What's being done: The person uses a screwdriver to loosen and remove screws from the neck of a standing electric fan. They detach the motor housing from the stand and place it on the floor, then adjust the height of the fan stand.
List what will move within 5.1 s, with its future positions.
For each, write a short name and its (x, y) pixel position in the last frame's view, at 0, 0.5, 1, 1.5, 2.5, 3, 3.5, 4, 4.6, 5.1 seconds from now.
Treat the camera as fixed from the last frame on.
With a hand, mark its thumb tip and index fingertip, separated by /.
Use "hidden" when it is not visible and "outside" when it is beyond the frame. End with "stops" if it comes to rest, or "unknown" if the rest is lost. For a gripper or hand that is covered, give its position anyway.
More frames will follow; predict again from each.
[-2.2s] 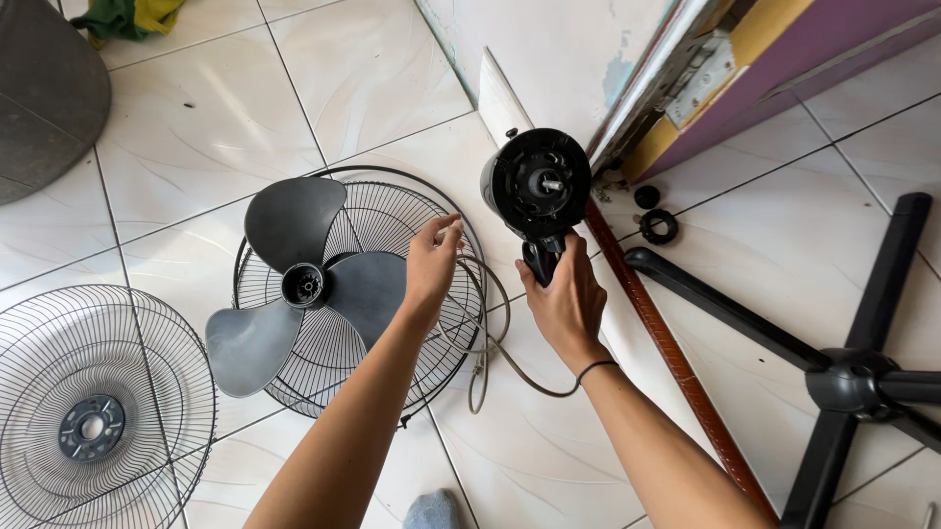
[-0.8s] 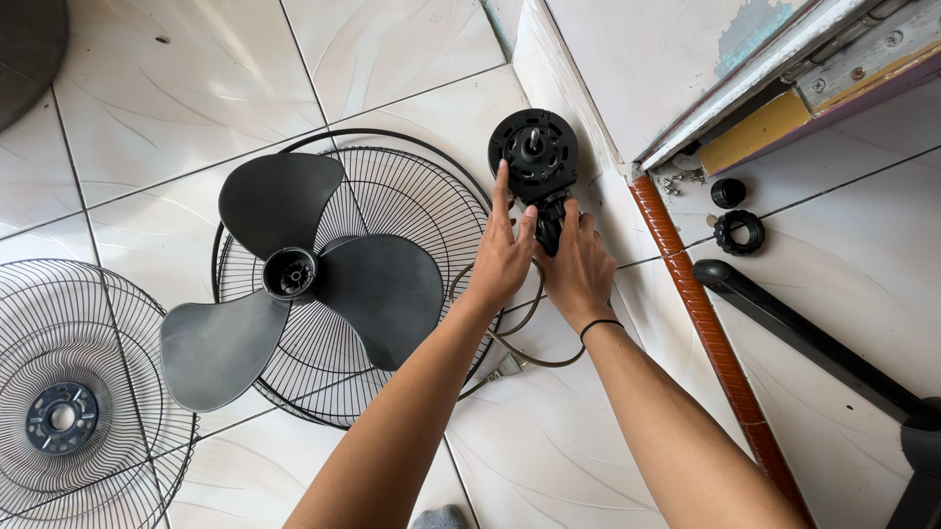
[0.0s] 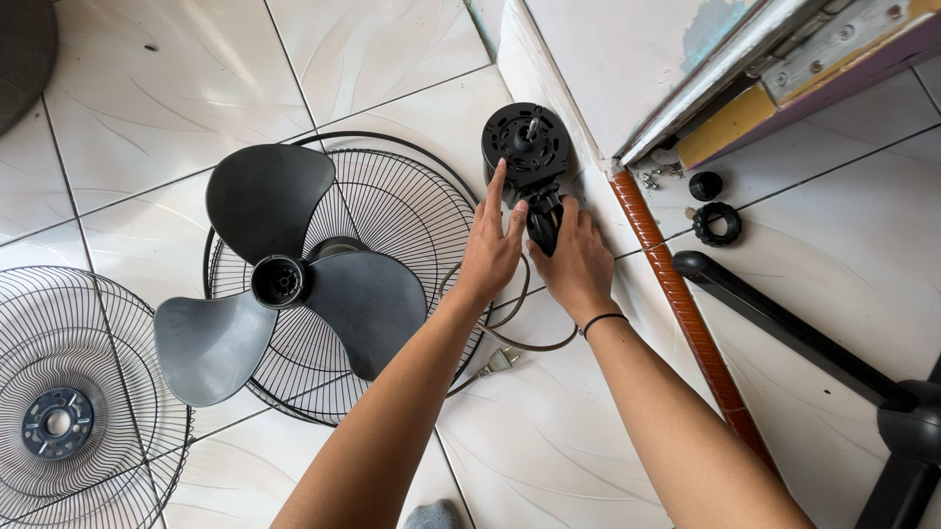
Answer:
black fan motor housing with cord: (531, 168) (719, 342) stops
black fan stand with cross base: (920, 419) (920, 419) (920, 419) (920, 419) (920, 419) (920, 419) outside outside (936, 325) (905, 315)
left hand: (526, 203)/(501, 164) (555, 212)/(539, 183) (749, 293)/(714, 244) outside/(925, 323) outside outside outside outside outside outside
right hand: (528, 249)/(565, 204) (571, 259)/(600, 212) (754, 340)/(807, 286) outside outside unknown

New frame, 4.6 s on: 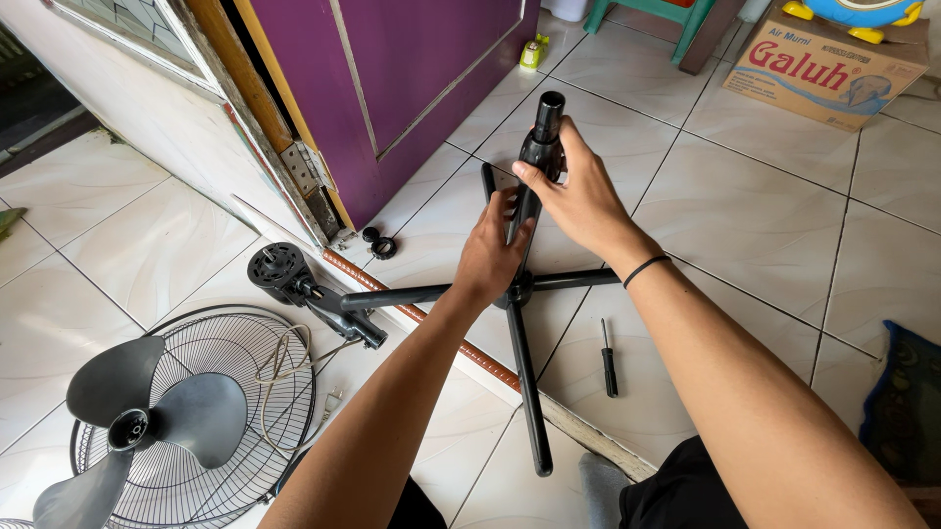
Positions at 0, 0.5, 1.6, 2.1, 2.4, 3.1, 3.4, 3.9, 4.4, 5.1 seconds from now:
left hand: (534, 218)/(515, 191) (529, 230)/(509, 206) (531, 230)/(508, 210) (526, 234)/(509, 199) (524, 234)/(508, 206) (533, 211)/(515, 170) (536, 211)/(517, 179) (537, 210)/(512, 181) (531, 213)/(517, 188) (546, 210)/(513, 172)
right hand: (514, 166)/(537, 138) (503, 168)/(525, 153) (506, 161)/(513, 158) (497, 168)/(525, 145) (496, 167)/(526, 152) (502, 154)/(532, 146) (501, 152)/(528, 150) (515, 156)/(543, 134) (515, 150)/(541, 139) (516, 155)/(535, 147)

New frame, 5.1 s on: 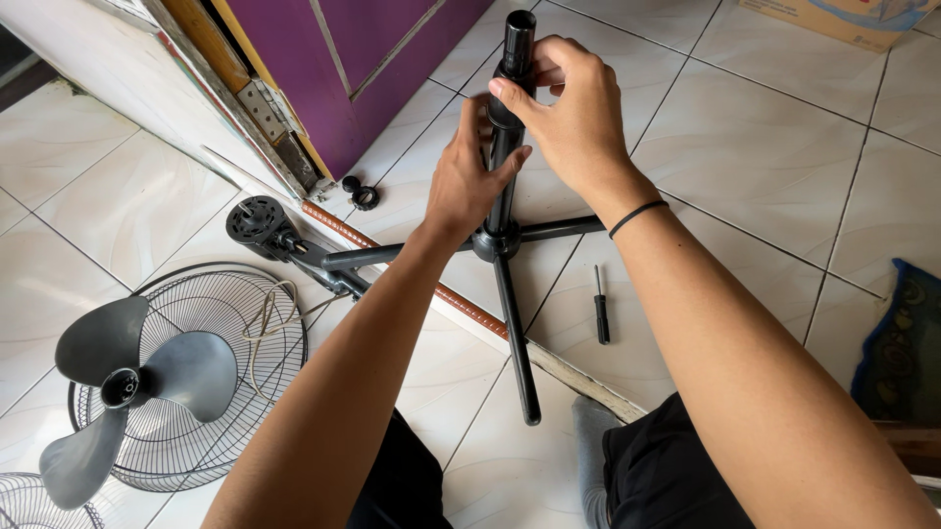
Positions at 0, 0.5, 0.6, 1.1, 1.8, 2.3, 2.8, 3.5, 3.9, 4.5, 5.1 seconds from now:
left hand: (532, 150)/(495, 109) (517, 150)/(500, 120) (519, 152)/(501, 128) (518, 153)/(498, 125) (521, 154)/(496, 135) (522, 157)/(498, 133) (521, 162)/(498, 142) (518, 165)/(494, 143) (517, 163)/(497, 133) (519, 160)/(496, 123) (523, 163)/(492, 126)
right hand: (494, 86)/(516, 76) (492, 100)/(518, 68) (492, 104)/(518, 79) (498, 99)/(521, 71) (494, 96)/(516, 76) (492, 107)/(518, 82) (485, 109)/(521, 84) (482, 102)/(515, 82) (475, 107)/(521, 53) (478, 97)/(520, 53) (477, 87)/(519, 73)

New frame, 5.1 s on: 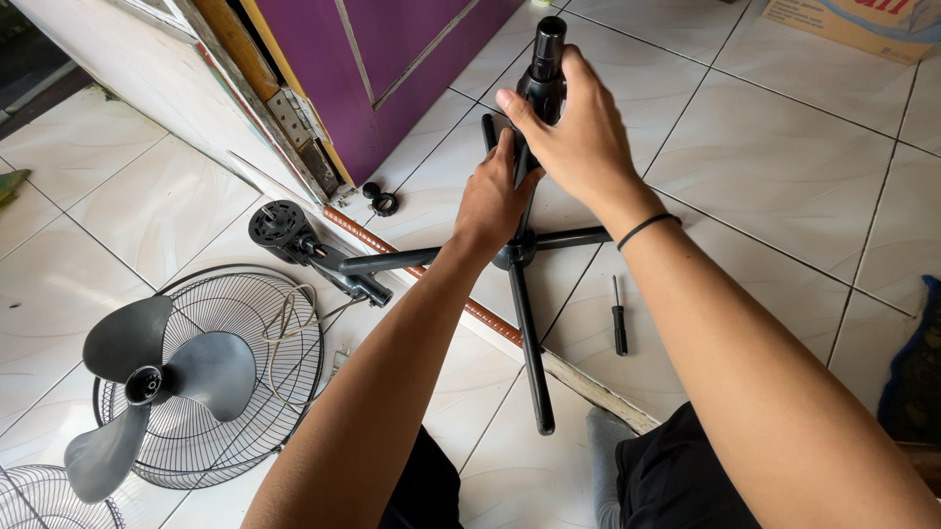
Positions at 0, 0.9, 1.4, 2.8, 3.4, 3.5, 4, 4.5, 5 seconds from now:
left hand: (542, 172)/(513, 135) (540, 170)/(511, 130) (543, 171)/(520, 150) (541, 172)/(514, 153) (545, 171)/(518, 155) (544, 169)/(516, 142) (541, 172)/(515, 157) (540, 170)/(508, 136) (539, 172)/(514, 150)
right hand: (502, 97)/(543, 84) (501, 99)/(545, 65) (504, 96)/(528, 55) (503, 105)/(522, 53) (504, 104)/(525, 65) (495, 102)/(531, 66) (498, 103)/(513, 61) (510, 109)/(551, 96) (501, 101)/(526, 90)

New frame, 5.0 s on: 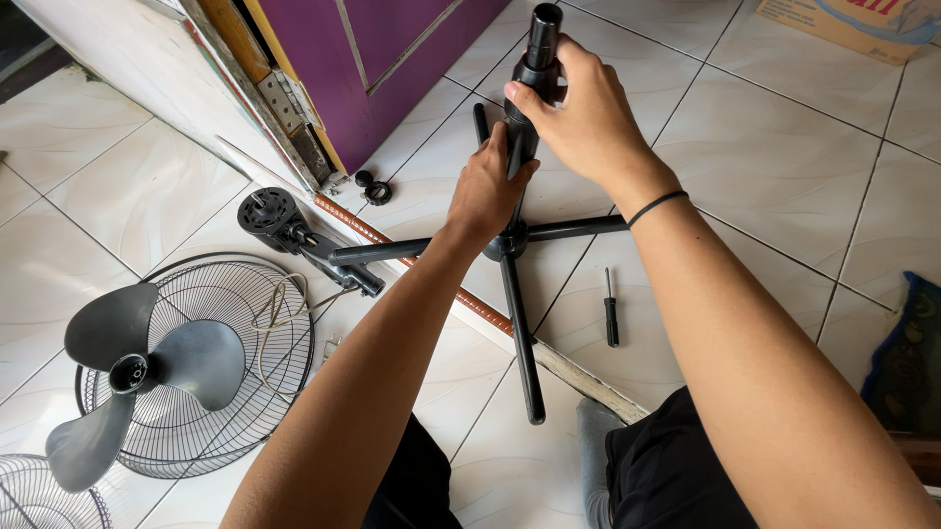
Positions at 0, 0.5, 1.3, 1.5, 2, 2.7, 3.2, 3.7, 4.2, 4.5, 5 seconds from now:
left hand: (536, 162)/(512, 140) (529, 134)/(491, 40) (532, 118)/(526, 43) (536, 139)/(520, 41) (531, 129)/(527, 48) (538, 129)/(513, 96) (529, 142)/(505, 77) (526, 143)/(500, 92) (521, 141)/(502, 97) (520, 141)/(499, 95) (505, 180)/(500, 103)
right hand: (501, 87)/(526, 77) (512, 86)/(548, 70) (523, 86)/(543, 75) (522, 89)/(548, 50) (519, 100)/(542, 72) (512, 96)/(542, 81) (514, 82)/(542, 64) (509, 84)/(544, 73) (503, 89)/(543, 64) (509, 96)/(547, 76) (525, 137)/(552, 63)

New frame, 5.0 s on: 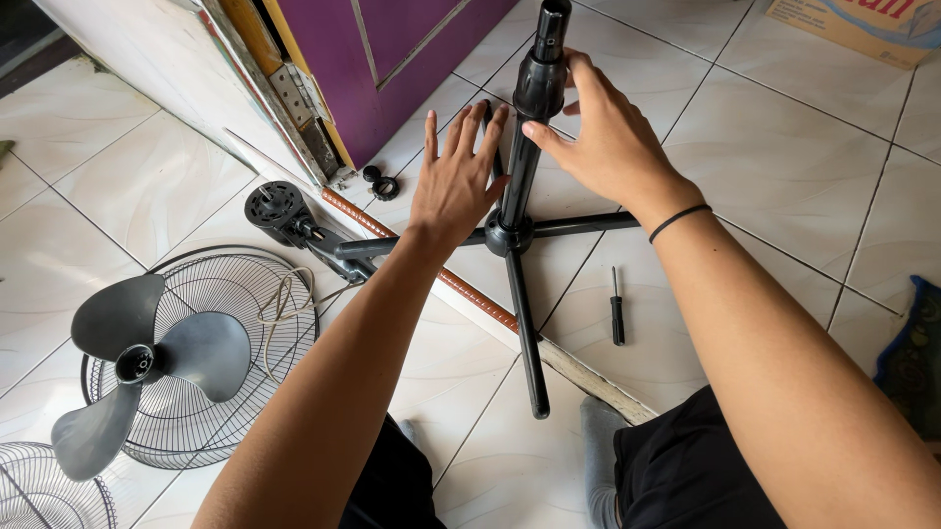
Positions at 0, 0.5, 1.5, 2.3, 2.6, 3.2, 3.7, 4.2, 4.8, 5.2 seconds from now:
left hand: (508, 179)/(504, 101) (518, 165)/(498, 86) (532, 154)/(519, 89) (532, 150)/(514, 92) (536, 146)/(516, 91) (534, 149)/(516, 95) (536, 149)/(515, 94) (530, 148)/(514, 93) (533, 146)/(515, 89) (538, 140)/(518, 82)
right hand: (530, 136)/(557, 62) (498, 164)/(522, 158) (498, 150)/(503, 160) (504, 142)/(516, 132) (501, 152)/(507, 158) (490, 148)/(529, 135) (501, 150)/(536, 127) (496, 136)/(499, 150) (493, 155)/(508, 153) (490, 147)/(528, 127)

